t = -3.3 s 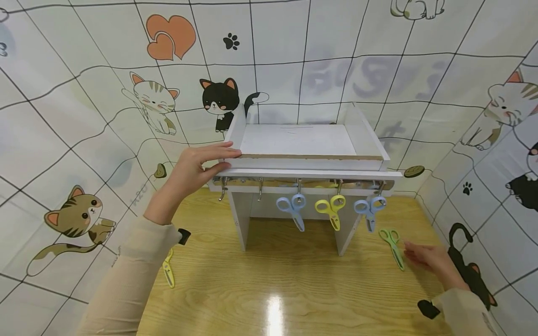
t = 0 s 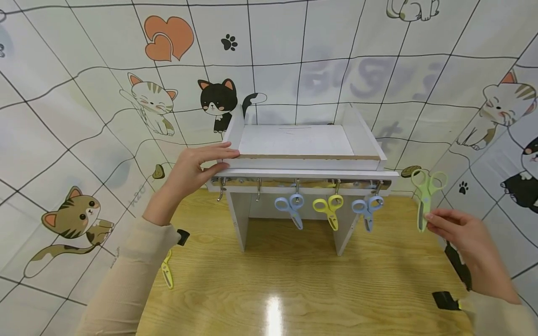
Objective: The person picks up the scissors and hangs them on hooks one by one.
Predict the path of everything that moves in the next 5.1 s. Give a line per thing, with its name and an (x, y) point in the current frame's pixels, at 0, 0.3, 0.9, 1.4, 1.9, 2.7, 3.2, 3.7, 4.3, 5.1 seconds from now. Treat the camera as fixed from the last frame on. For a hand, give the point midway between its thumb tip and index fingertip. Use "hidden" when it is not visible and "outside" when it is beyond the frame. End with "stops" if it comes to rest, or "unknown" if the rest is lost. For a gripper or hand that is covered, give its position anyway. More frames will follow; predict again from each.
green scissors: (425, 196) (426, 189) (377, 183) (301, 201) (263, 216) (266, 216) (256, 208) stops
right hand: (430, 216) (431, 211) (385, 208) (317, 222) (283, 232) (284, 231) (298, 230) (325, 215) (384, 171) (377, 167)

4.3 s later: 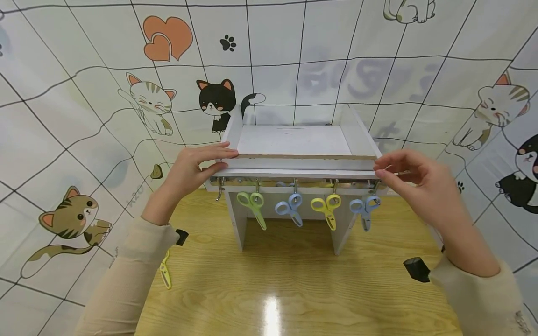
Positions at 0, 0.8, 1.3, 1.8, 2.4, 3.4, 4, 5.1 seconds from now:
yellow scissors: (165, 268) (165, 268) (165, 268) (165, 268) (165, 268) (165, 268) (165, 267) (172, 232)
right hand: (381, 171) (374, 167) stops

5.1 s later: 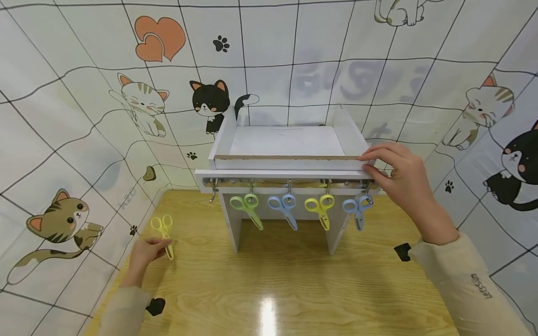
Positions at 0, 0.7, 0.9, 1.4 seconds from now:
yellow scissors: (165, 234) (178, 200) (182, 201) (202, 211)
left hand: (173, 244) (187, 213) (191, 215) (208, 226)

